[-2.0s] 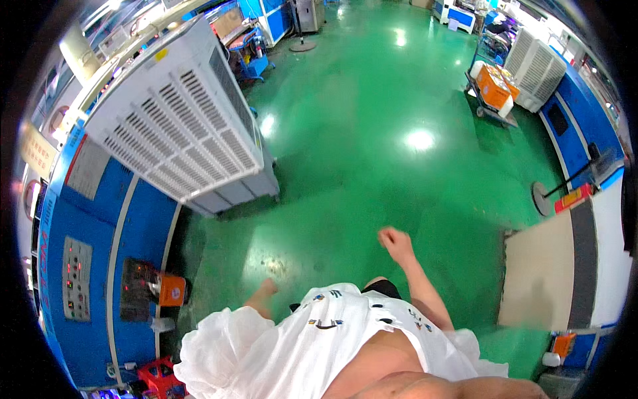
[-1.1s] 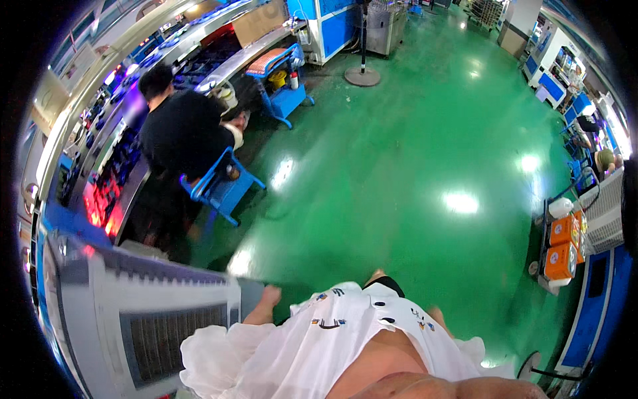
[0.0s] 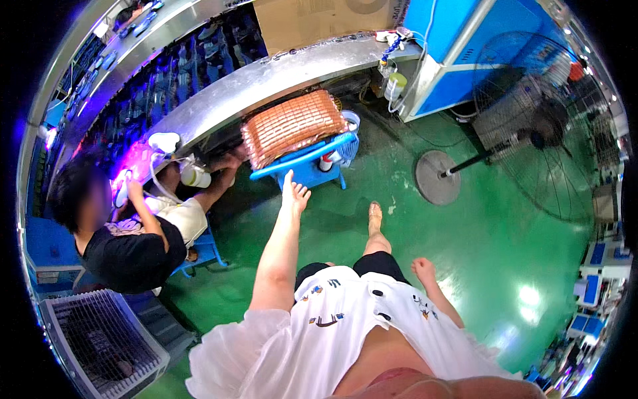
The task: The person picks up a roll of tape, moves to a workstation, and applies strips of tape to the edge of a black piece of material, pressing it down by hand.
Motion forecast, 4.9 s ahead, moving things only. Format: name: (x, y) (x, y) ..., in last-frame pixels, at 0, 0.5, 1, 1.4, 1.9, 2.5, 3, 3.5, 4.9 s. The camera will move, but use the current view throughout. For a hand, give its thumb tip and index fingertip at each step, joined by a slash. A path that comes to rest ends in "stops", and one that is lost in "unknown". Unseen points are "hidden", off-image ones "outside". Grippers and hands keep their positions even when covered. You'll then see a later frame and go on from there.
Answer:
blue chair with brown woven cushion: (294, 132) (299, 141) (318, 160) (315, 183) (312, 190) (315, 179) (311, 158) (300, 131) hidden
roll of clear printed tape: hidden hidden hidden hidden (337, 171) (351, 149) (346, 134) (311, 95) outside
left hand: (290, 171)/(296, 181) (280, 186)/(285, 192) (283, 210)/(290, 216) (279, 222)/(288, 223) (279, 218)/(287, 222) (280, 220)/(289, 221) (287, 212)/(294, 216) (314, 169)/(313, 174) outside
right hand: (414, 261)/(412, 262) (423, 183)/(422, 186) (382, 153)/(383, 156) (339, 169)/(344, 171) (334, 191)/(332, 194) (354, 142)/(352, 147) (348, 125)/(345, 134) (312, 86)/(303, 89) outside

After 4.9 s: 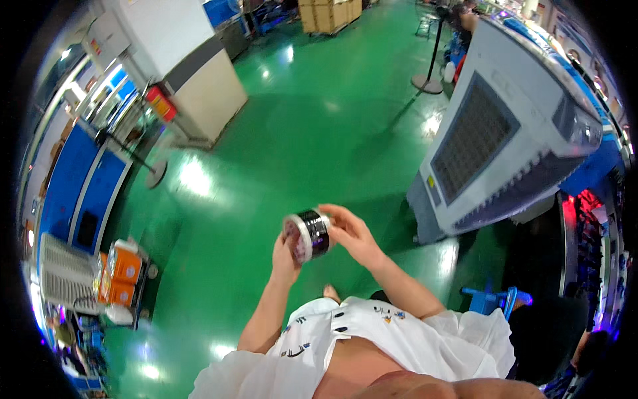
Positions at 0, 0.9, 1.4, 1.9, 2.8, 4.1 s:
roll of clear printed tape: (307, 235) (354, 44) (383, 26) (386, 8) (407, 8) (457, 14)
left hand: (295, 230)/(299, 222) (299, 88)/(299, 87) (362, 29)/(363, 27) (372, 12)/(372, 12) (408, 10)/(408, 10) (455, 16)/(456, 15)
right hand: (330, 230)/(324, 208) (361, 44)/(364, 45) (385, 27)/(390, 27) (389, 9)/(392, 10) (421, 28)/(422, 30) (455, 22)/(455, 23)

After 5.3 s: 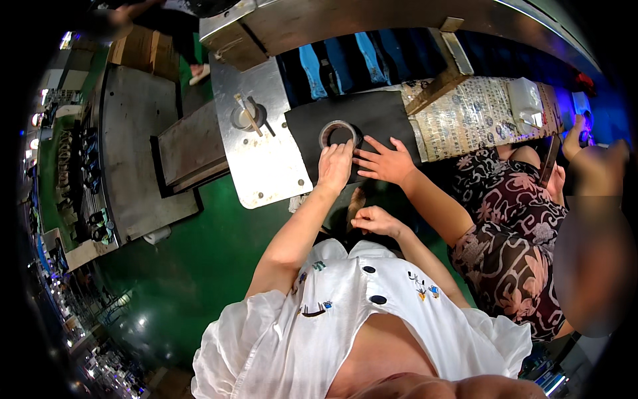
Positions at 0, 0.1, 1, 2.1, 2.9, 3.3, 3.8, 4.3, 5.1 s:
left hand: (348, 154)/(348, 141) (347, 153)/(347, 140) (206, 218)/(204, 211) (256, 231)/(256, 229) (250, 241)/(250, 238) (253, 193)/(256, 191) (346, 190)/(350, 181) (334, 186)/(347, 173) (340, 158)/(340, 151)
right hand: (353, 223)/(359, 228) (347, 215)/(353, 221) (276, 128)/(256, 126) (268, 132)/(260, 120) (269, 137)/(250, 128) (361, 161)/(362, 152) (367, 169)/(371, 160) (371, 165)/(379, 150) (370, 149)/(371, 137)

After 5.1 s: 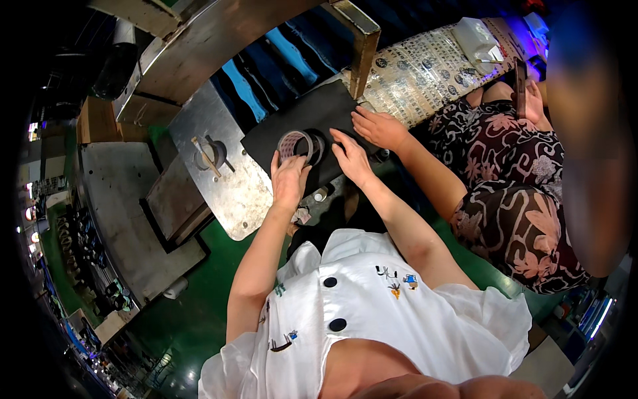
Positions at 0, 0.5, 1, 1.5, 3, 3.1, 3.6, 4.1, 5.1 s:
roll of clear printed tape: (296, 149) (307, 166) (333, 224) (308, 278) (331, 273) (336, 290) (310, 304) (275, 300) (264, 280)
left hand: (307, 167)/(304, 160) (323, 188)/(316, 179) (337, 228)/(326, 214) (313, 273)/(309, 259) (342, 264)/(322, 215) (341, 280)/(329, 229) (320, 273)/(320, 266) (279, 280)/(279, 281) (271, 268)/(272, 267)
right hand: (336, 146)/(332, 133) (334, 157)/(329, 148) (348, 196)/(352, 193) (360, 218)/(363, 221) (396, 209)/(399, 209) (406, 205)/(411, 205) (372, 228)/(377, 225) (297, 96)/(293, 93) (298, 89)/(291, 78)

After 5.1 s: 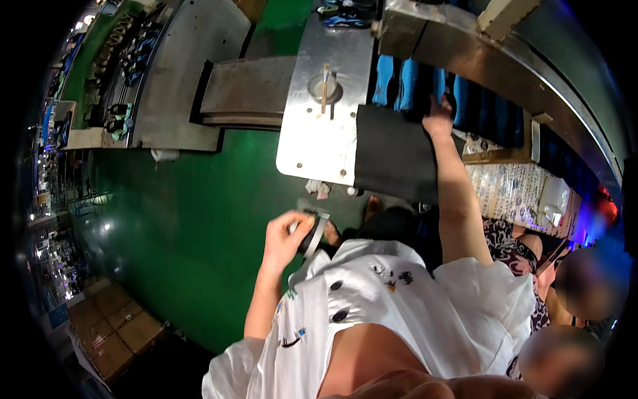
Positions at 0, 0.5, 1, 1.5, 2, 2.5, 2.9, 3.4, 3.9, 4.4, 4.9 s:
roll of clear printed tape: (309, 232) (366, 236) (391, 251) (387, 237) (413, 239) (383, 261) (315, 339) (335, 330) (323, 244) (325, 241) (321, 247)
torn strip of clear printed tape: hidden hidden hidden hidden hidden hidden hidden hidden (533, 149) (553, 80) hidden
left hand: (311, 224)/(310, 223) (364, 242)/(366, 236) (390, 259)/(393, 253) (403, 234)/(403, 229) (404, 256)/(430, 214) (408, 251)/(404, 247) (310, 360)/(317, 357) (312, 335)/(322, 326) (327, 227)/(327, 226) (324, 225)/(323, 222) (323, 230)/(322, 231)
right hand: (428, 113)/(430, 100) (418, 177)/(383, 174) (436, 214)/(433, 211) (482, 211)/(482, 211) (513, 219)/(513, 216) (505, 287)/(509, 291) outside outside (547, 150)/(552, 146) (534, 74)/(558, 68) (486, 193)/(484, 192)

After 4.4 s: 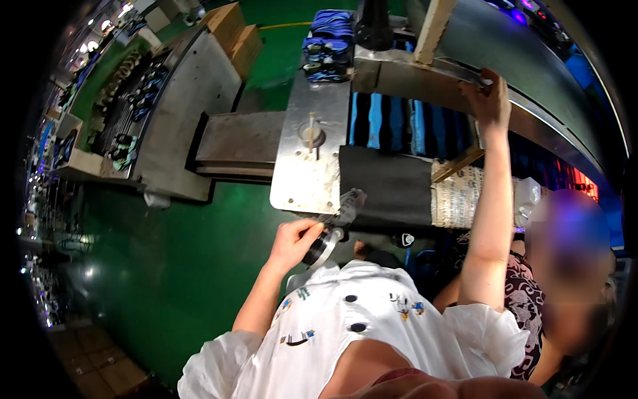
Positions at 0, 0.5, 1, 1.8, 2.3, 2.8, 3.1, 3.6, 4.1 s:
roll of clear printed tape: (320, 244) (316, 254) (316, 257) (320, 256) (329, 258) (334, 264) (339, 260) (323, 268) (315, 270)
left hand: (318, 229)/(317, 229) (317, 237)/(316, 240) (319, 241)/(317, 245) (323, 239)/(321, 243) (333, 242)/(332, 243) (339, 268)/(342, 244) (338, 280)/(338, 233) (327, 273)/(326, 240) (323, 262)/(324, 260)
right hand: (462, 83)/(482, 71) (453, 195)/(452, 196) (426, 214)/(422, 224) (428, 212)/(435, 219) (365, 210)/(359, 215) (365, 223)/(368, 221) (392, 214)/(396, 214) (468, 177)/(472, 176) (479, 182)/(480, 182)

